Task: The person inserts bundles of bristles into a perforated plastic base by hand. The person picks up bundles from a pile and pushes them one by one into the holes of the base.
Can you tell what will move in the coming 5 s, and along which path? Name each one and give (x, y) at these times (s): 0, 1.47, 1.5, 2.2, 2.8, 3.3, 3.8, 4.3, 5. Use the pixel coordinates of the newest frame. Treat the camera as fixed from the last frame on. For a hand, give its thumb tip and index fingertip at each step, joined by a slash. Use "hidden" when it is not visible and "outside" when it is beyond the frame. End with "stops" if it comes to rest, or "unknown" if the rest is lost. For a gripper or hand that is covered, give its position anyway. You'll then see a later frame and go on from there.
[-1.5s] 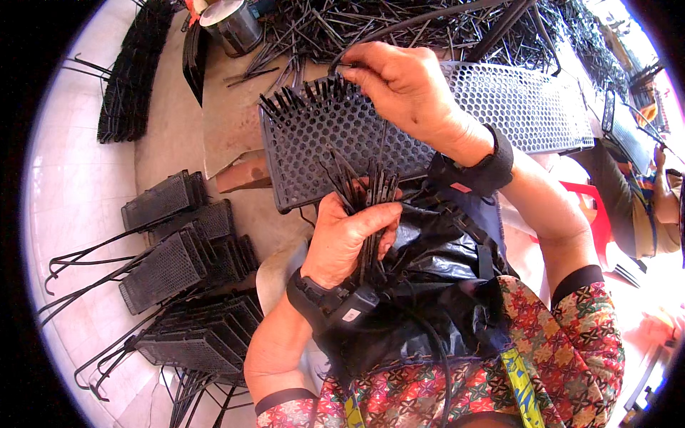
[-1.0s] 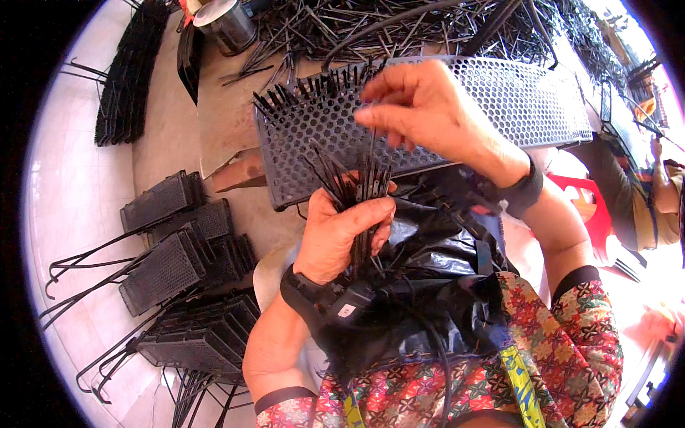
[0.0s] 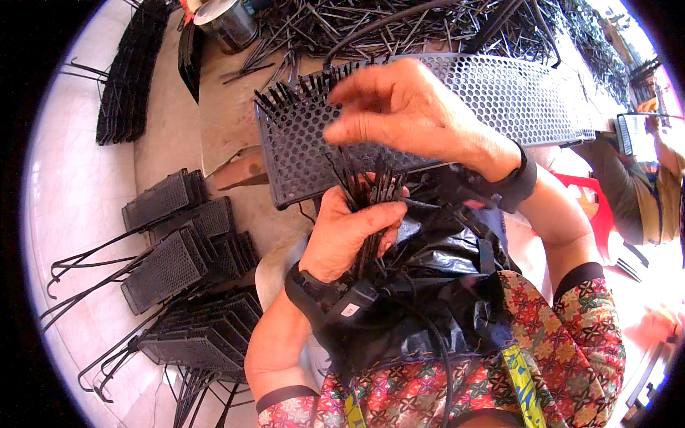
large bundle of black plastic sticks: (369, 207) (281, 212) (279, 215) (286, 226) (305, 223) (317, 230) (322, 216) (303, 215) (316, 220)
small bunch of black plastic sticks: hidden hidden hidden hidden hidden hidden (340, 167) (343, 164) (353, 163)
left hand: (402, 207)/(399, 194) (261, 166)/(278, 159) (258, 168)/(276, 162) (286, 195)/(296, 181) (306, 194)/(325, 186) (336, 205)/(347, 201) (342, 205)/(343, 204) (330, 201)/(329, 202) (337, 203)/(338, 203)
right hand: (335, 132)/(351, 121) (271, 52)/(282, 47) (266, 57)/(279, 50) (247, 89)/(256, 78) (262, 109)/(263, 101) (314, 183)/(327, 178) (340, 149)/(341, 151) (349, 150)/(336, 138) (356, 148)/(347, 137)

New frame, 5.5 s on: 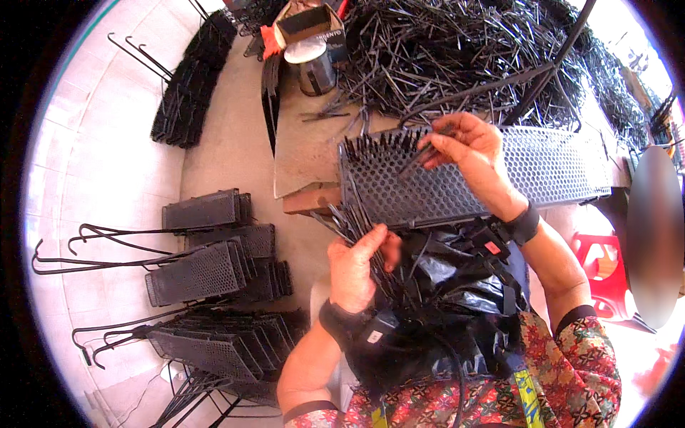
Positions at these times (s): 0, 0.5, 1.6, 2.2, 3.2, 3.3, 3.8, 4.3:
small bunch of black plastic sticks: (426, 150) (389, 144) (388, 142) (385, 143) hidden hidden hidden hidden
right hand: (436, 136)/(431, 125) (398, 143)/(396, 131) (396, 137)/(393, 128) (388, 141)/(384, 133) (357, 147)/(351, 133) (353, 157)/(345, 140) (361, 154)/(349, 142) (367, 149)/(363, 140)

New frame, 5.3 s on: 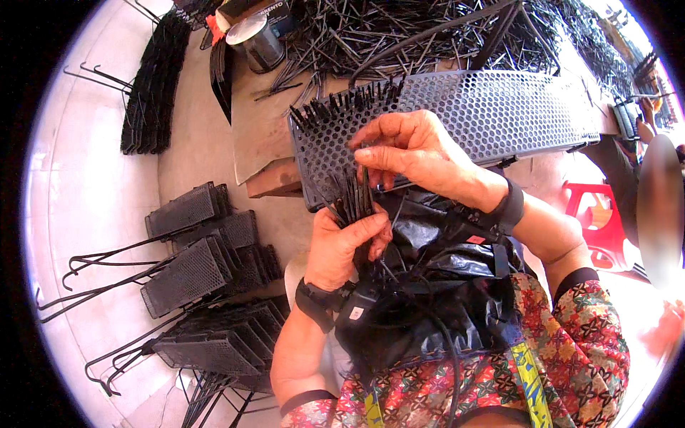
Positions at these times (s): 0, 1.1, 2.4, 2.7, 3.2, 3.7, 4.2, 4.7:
large bundle of black plastic sticks: (356, 216) (347, 215) (300, 218) (186, 126) (253, 126) (214, 148) (382, 217) (369, 218)
left hand: (382, 216)/(380, 214) (361, 199)/(368, 206) (294, 178)/(307, 186) (198, 93)/(201, 100) (261, 109)/(257, 113) (213, 128)/(222, 132) (407, 214)/(405, 212) (395, 212)/(396, 206)
right hand: (357, 155)/(354, 152) (368, 111)/(370, 96) (343, 105)/(359, 88) (392, 139)/(394, 125) (403, 146)/(403, 133) (407, 146)/(404, 135) (393, 201)/(391, 202) (403, 190)/(403, 195)

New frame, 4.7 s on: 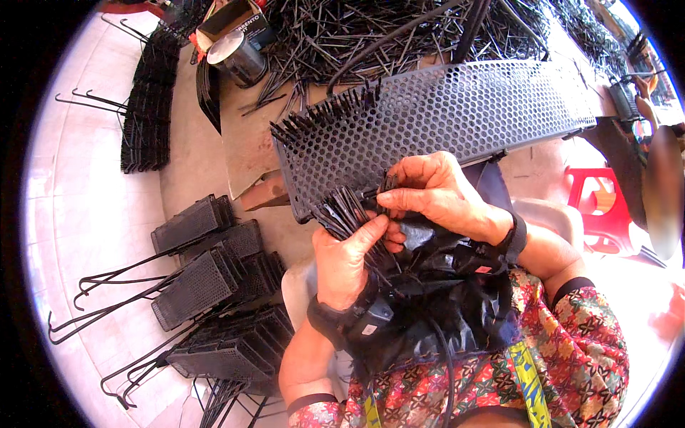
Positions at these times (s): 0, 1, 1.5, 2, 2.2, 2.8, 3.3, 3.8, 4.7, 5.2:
large bundle of black plastic sticks: (355, 225) (335, 219) (335, 221) (336, 220) (335, 221) (335, 220) (334, 218) (338, 220) (348, 219) (339, 217)
small bunch of black plastic sticks: (385, 193) (392, 89) (390, 85) (384, 84) (381, 86) (381, 82) (383, 80) (380, 92) (371, 95) hidden
left hand: (381, 218)/(383, 210) (354, 206)/(361, 206) (353, 207)/(357, 206) (353, 207)/(360, 206) (352, 207)/(360, 208) (353, 207)/(360, 209) (353, 207)/(361, 208) (354, 206)/(362, 207) (361, 204)/(371, 203) (351, 205)/(363, 204)
right hand: (386, 195)/(387, 200) (405, 70)/(404, 62) (403, 69)/(402, 56) (389, 78)/(389, 60) (387, 78)/(387, 61) (388, 71)/(388, 55) (391, 68)/(389, 54) (382, 92)/(387, 78) (370, 91)/(379, 83) (347, 92)/(347, 77)

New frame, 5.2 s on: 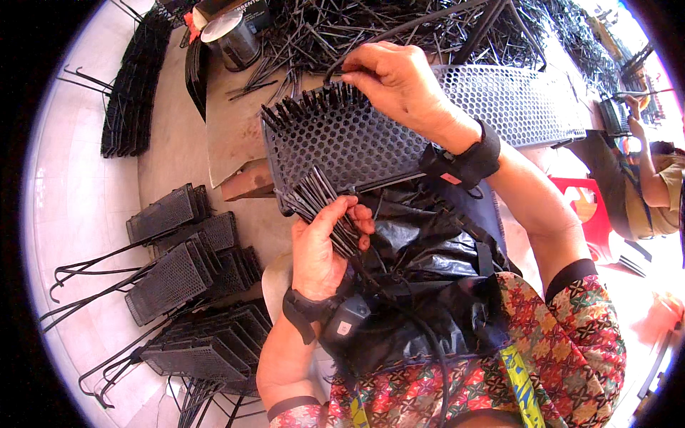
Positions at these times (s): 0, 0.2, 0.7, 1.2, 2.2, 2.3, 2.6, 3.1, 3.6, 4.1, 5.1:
large bundle of black plastic sticks: (326, 212) (326, 213) (337, 218) (324, 223) (317, 217) (316, 218) (316, 219) (313, 219) (252, 223) (247, 186) (245, 177)
small bunch of black plastic sticks: hidden hidden hidden (363, 179) (270, 113) (269, 115) (268, 121) (268, 124) hidden hidden hidden
left hand: (339, 200)/(351, 200) (338, 203)/(349, 203) (365, 209)/(370, 209) (340, 207)/(352, 203) (325, 208)/(340, 203) (325, 208)/(340, 203) (321, 207)/(340, 201) (319, 207)/(337, 203) (263, 200)/(275, 200) (266, 185)/(271, 187) (266, 180)/(270, 177)
right hand: (346, 81)/(349, 66) (357, 86)/(363, 75) (350, 185)/(346, 167) (367, 142)/(363, 144) (277, 106)/(274, 96) (277, 106)/(274, 96) (274, 108)/(274, 95) (272, 117)/(272, 111) (273, 130)/(277, 124) (259, 132)/(261, 124) (576, 125)/(565, 125)

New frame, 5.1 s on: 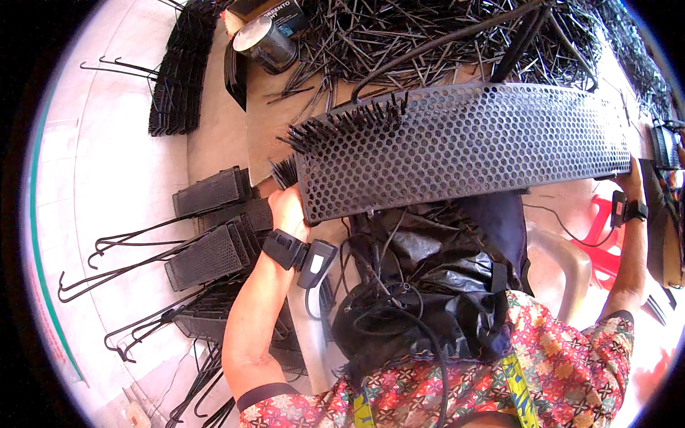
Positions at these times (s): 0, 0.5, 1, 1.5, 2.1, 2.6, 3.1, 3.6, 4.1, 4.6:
large bundle of black plastic sticks: (286, 174) (287, 174) (256, 194) (355, 222) (353, 220) (347, 222) (346, 224) (344, 221) stops
small bunch of black plastic sticks: hidden hidden hidden hidden hidden hidden (384, 189) (363, 118) (329, 129) (333, 125)
left hand: (305, 179)/(310, 175) (308, 178)/(314, 179) (278, 181)/(284, 188) (372, 215)/(382, 219) (366, 216)/(380, 212) (365, 218)/(379, 213) (369, 220)/(378, 216) (360, 210)/(374, 210) (365, 210)/(377, 209) (367, 210)/(377, 211)
right hand: (625, 149)/(614, 147) (625, 158)/(618, 154) (620, 124)/(618, 113) (288, 134)/(301, 117) (310, 134)/(318, 125) (333, 188)/(360, 174) (375, 175)/(376, 166) (366, 105)/(367, 89) (333, 122)/(331, 106) (339, 115)/(337, 99)

